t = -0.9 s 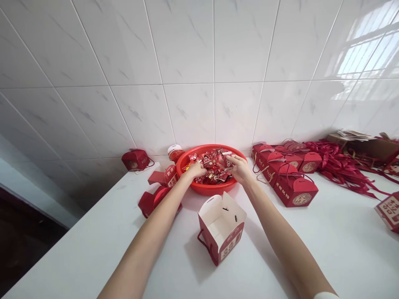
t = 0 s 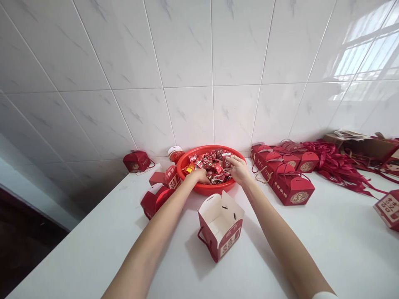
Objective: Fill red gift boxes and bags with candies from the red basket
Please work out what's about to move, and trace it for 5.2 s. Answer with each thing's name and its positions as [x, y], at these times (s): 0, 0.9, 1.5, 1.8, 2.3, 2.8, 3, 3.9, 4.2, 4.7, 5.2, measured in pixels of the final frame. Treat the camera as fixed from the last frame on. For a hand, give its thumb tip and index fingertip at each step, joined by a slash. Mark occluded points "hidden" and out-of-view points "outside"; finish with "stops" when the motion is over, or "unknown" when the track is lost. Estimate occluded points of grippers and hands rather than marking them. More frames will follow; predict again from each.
red gift box with cord handles: [221, 228] [221, 228] [221, 228] [221, 228] [221, 228] [221, 228] [221, 228] [221, 228] [221, 228] [213, 224] [212, 223]
handful of wrapped candies: [228, 162] [226, 162] [234, 160] [232, 161] [227, 162] [233, 159] [239, 158] [214, 212] [213, 216] [211, 224] hidden
left hand: [208, 184]/[207, 180] [217, 164]/[218, 155] [217, 165]/[219, 165] [218, 163]/[218, 157] [213, 158]/[214, 154] [215, 172]/[219, 172] [211, 168]/[219, 168] [215, 196]/[215, 201] [206, 217]/[207, 219] [200, 213]/[204, 210] [201, 216]/[208, 204]
right hand: [224, 157]/[230, 161] [224, 157]/[228, 158] [233, 153]/[235, 157] [230, 155]/[234, 158] [225, 157]/[227, 158] [230, 154]/[233, 156] [236, 151]/[239, 154] [219, 206]/[223, 211] [219, 211]/[223, 217] [229, 213]/[230, 200] [219, 228]/[229, 220]

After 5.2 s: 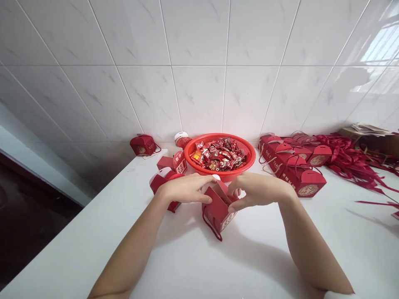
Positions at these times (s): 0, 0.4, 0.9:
left hand: [211, 200]/[217, 189] [213, 201]/[213, 189] [223, 212]/[215, 204]
right hand: [229, 212]/[239, 206] [228, 206]/[235, 201] [227, 209]/[218, 189]

